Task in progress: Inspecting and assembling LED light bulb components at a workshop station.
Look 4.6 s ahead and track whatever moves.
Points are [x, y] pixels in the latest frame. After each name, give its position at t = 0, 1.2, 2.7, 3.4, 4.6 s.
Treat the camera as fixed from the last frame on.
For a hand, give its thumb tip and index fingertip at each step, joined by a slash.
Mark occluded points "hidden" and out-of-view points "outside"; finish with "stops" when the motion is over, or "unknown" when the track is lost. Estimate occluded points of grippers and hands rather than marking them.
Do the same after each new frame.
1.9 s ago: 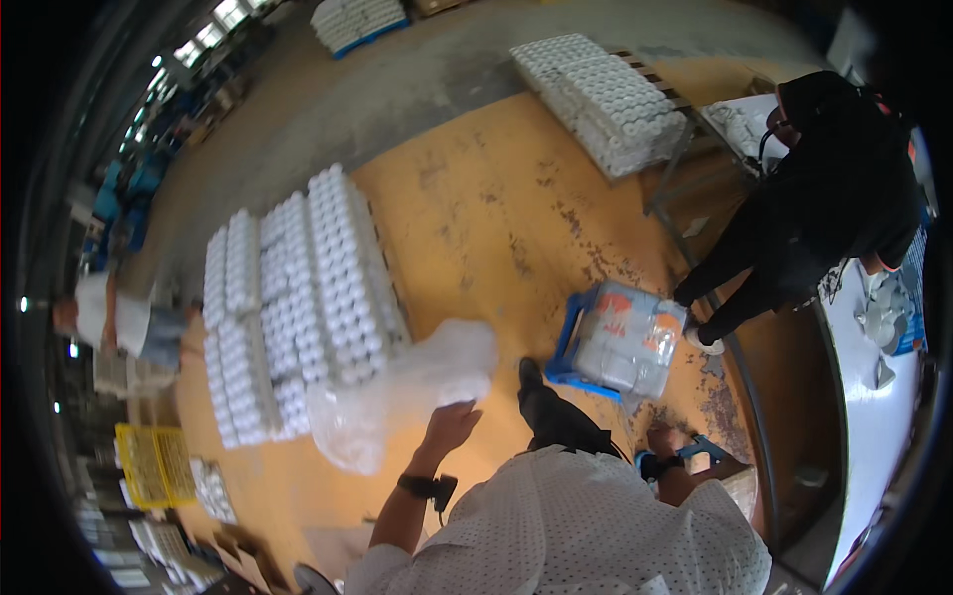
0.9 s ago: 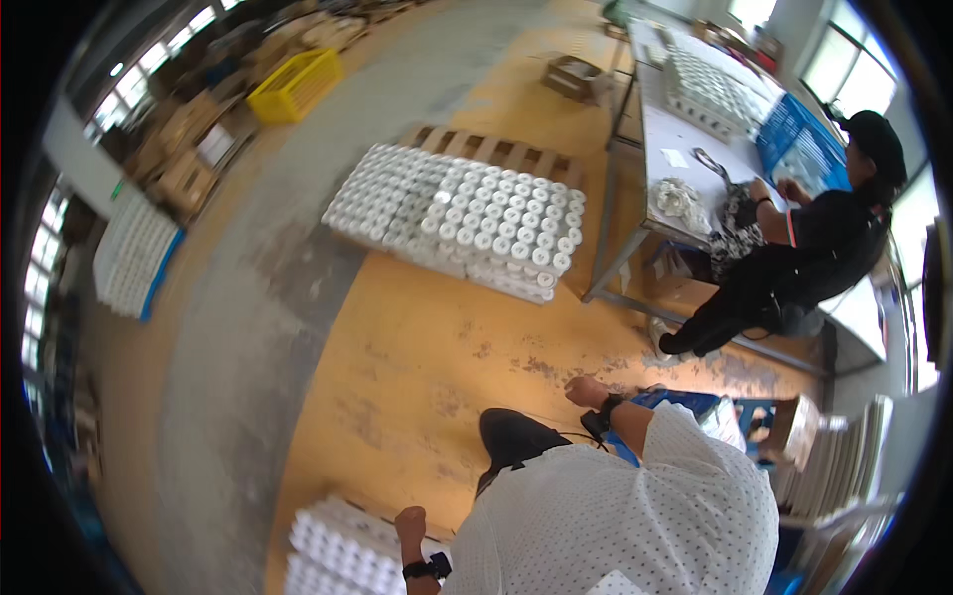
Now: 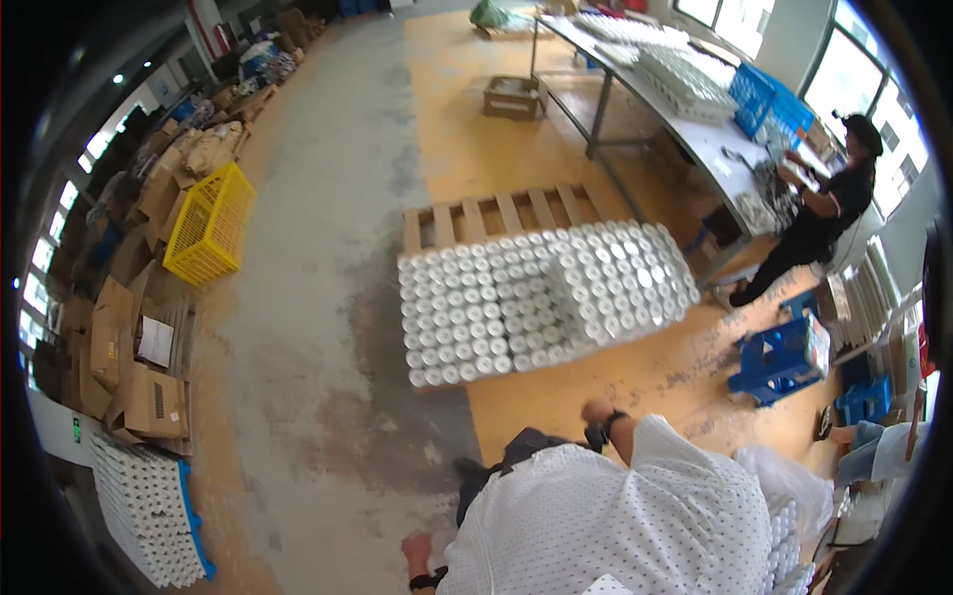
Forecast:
left hand: [429, 536]/[422, 539] [260, 312]/[259, 317] [365, 105]/[367, 108] [424, 56]/[423, 58] [461, 46]/[460, 48]
right hand: [585, 420]/[589, 417] [379, 275]/[384, 277] [432, 116]/[435, 122] [466, 73]/[468, 77] [439, 70]/[438, 74]

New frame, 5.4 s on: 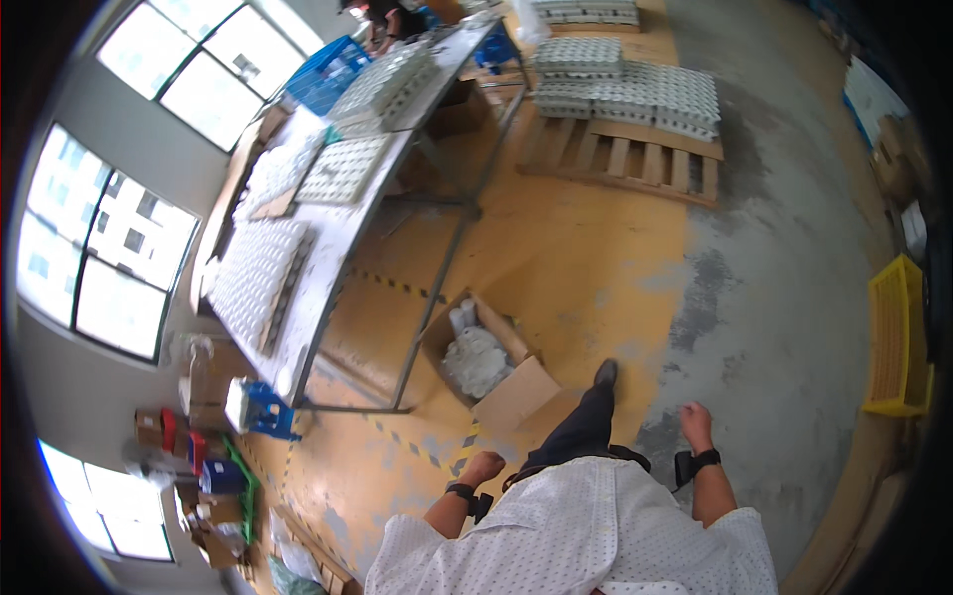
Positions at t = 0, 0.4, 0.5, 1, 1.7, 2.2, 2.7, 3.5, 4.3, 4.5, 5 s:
left hand: [501, 461]/[498, 463] [555, 350]/[548, 353] [584, 308]/[578, 309] [658, 278]/[652, 285] [662, 314]/[658, 319] [651, 309]/[648, 314] [674, 400]/[671, 408] [675, 434]/[672, 438] [561, 547]/[565, 549] [530, 557]/[535, 559] [299, 503]/[304, 506]
right hand: [683, 409]/[685, 407] [748, 378]/[749, 378] [755, 393]/[756, 397] [797, 274]/[796, 281] [761, 249]/[762, 254] [761, 251]/[762, 255] [735, 230]/[732, 232] [721, 232]/[717, 232] [461, 406]/[460, 402] [375, 424]/[373, 422] [278, 385]/[277, 381]

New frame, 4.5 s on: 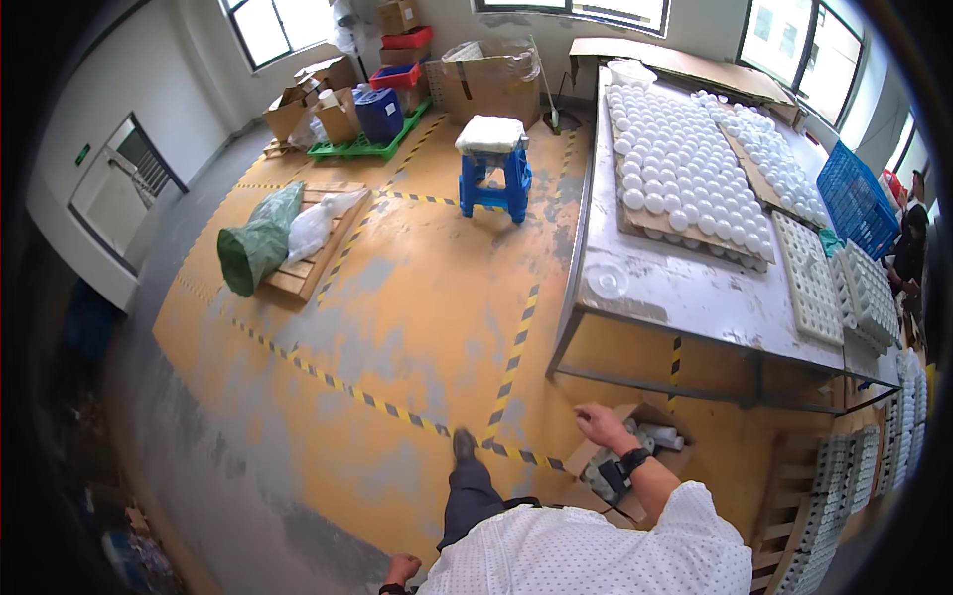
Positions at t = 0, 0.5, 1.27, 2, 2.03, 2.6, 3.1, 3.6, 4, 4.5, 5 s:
small yellowish utility knife: hidden hidden hidden hidden hidden hidden [659, 42] [657, 35] [630, 47] [566, 83] [539, 123]
left hand: [420, 560]/[416, 559] [409, 274]/[406, 279] [504, 104]/[504, 106] [614, 27]/[613, 28] [617, 26]/[616, 27] [649, 36]/[649, 37] [652, 38]/[652, 41] [653, 33]/[652, 39] [629, 44]/[627, 47] [570, 80]/[569, 84] [545, 118]/[543, 124]
right hand: [577, 421]/[576, 412] [598, 261]/[599, 255] [621, 118]/[623, 116] [650, 96]/[654, 97] [652, 97]/[655, 97] [615, 88]/[620, 95] [603, 84]/[606, 90] [610, 85]/[613, 90] [610, 61]/[619, 62] [568, 81]/[571, 85] [529, 122]/[532, 128]

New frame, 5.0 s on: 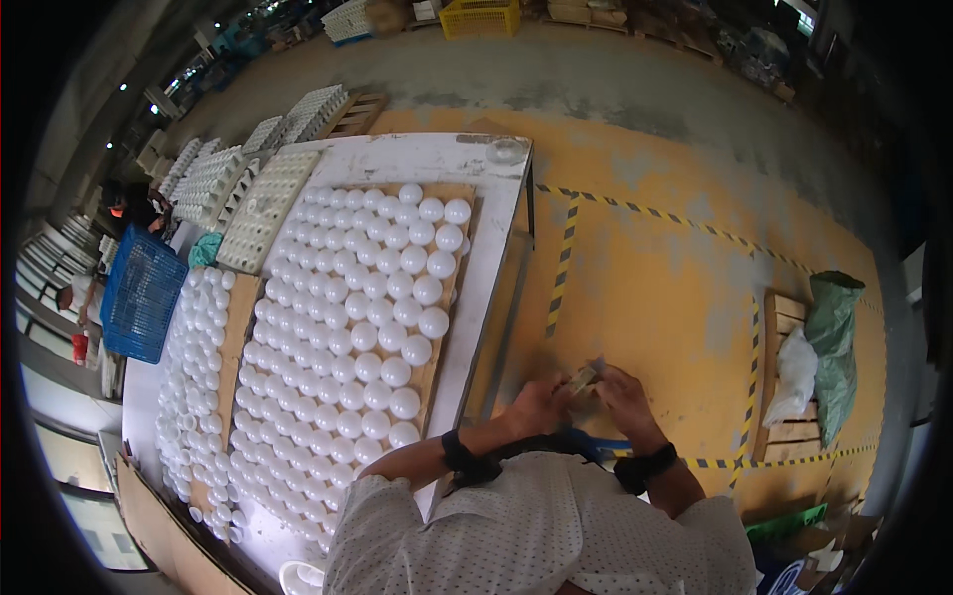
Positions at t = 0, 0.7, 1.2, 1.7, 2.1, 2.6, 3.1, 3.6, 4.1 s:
small yellowish utility knife: [582, 381] [616, 135] [569, 56] [513, 24] [506, 44] [441, 36] [394, 35] [336, 52] [286, 74]
left hand: [571, 386]/[572, 387] [610, 138]/[604, 136] [564, 61]/[564, 63] [508, 32]/[507, 35] [457, 41]/[457, 46] [406, 40]/[407, 43] [362, 59]/[363, 61] [324, 69]/[325, 71] [305, 87]/[307, 90]
right hand: [601, 380]/[593, 375] [623, 145]/[622, 153] [572, 63]/[572, 66] [515, 28]/[514, 30] [507, 46]/[508, 48] [475, 48]/[476, 47] [394, 38]/[395, 38] [371, 50]/[373, 49] [290, 76]/[289, 77]

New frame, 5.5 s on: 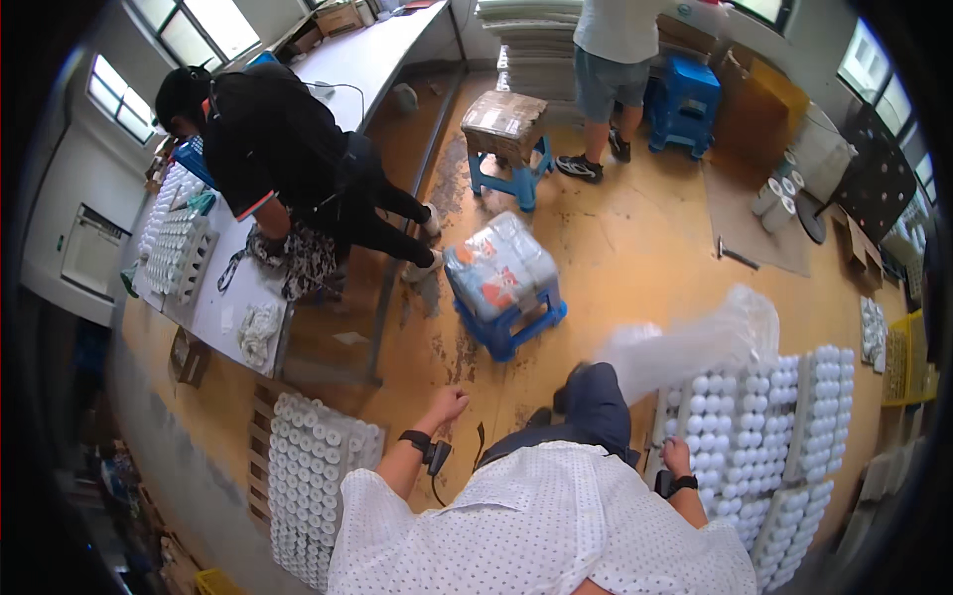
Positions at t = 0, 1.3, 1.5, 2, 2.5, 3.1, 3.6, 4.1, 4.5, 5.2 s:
small yellowish utility knife: [669, 443] [500, 83] [456, 62] [409, 54] [392, 37] stops
small thin screwdriver: hidden hidden hidden [367, 115] [367, 115] [363, 106] [371, 80] [407, 57] [486, 82] hidden
blue stool with taped cardboard seat: [505, 137] [505, 137] [505, 137] hidden hidden hidden hidden hidden hidden [529, 144]
left hand: [469, 396]/[465, 398] [445, 126]/[443, 128] [428, 102]/[425, 102] [407, 111]/[401, 114] [372, 94]/[365, 94] [363, 99]/[361, 102] [370, 73]/[368, 75] [326, 78]/[321, 79] [368, 93]/[365, 94] [377, 97]/[369, 99]
right hand: [665, 443]/[662, 445] [509, 93]/[508, 93] [464, 71]/[466, 73] [413, 59]/[415, 59] [405, 51]/[404, 50] [399, 51]/[398, 55] [370, 73]/[369, 79] [404, 53]/[405, 56] [481, 74]/[480, 78] [506, 152]/[513, 155]

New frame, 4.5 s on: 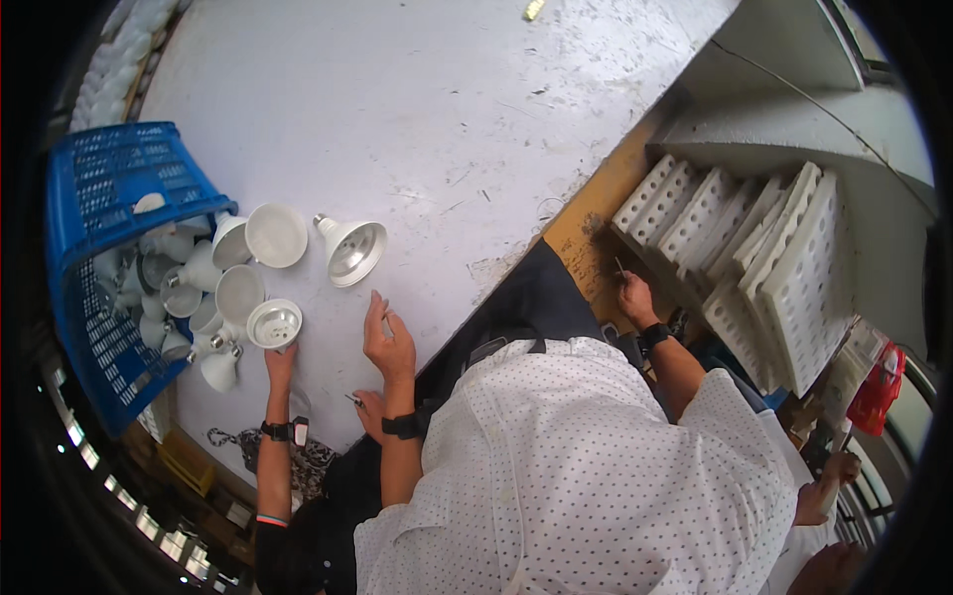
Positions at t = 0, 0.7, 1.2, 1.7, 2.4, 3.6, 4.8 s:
blue stool with taped cardboard seat: hidden [585, 335] hidden hidden [627, 297] stops
white LED bulb housing: [351, 248] [351, 248] [351, 248] [235, 185] [202, 183] [222, 135] [483, 250]
left hand: [388, 313]/[381, 298] [405, 321]/[388, 300] [420, 339]/[411, 315] [297, 158]/[248, 186] [221, 157]/[235, 167] [244, 98]/[242, 109] [793, 267]/[776, 244]
right hand: [623, 284]/[617, 274] [553, 342]/[558, 343] [509, 274]/[510, 272] [591, 217]/[587, 212] [710, 247]/[726, 233] [697, 346]/[693, 352] [748, 324]/[778, 328]

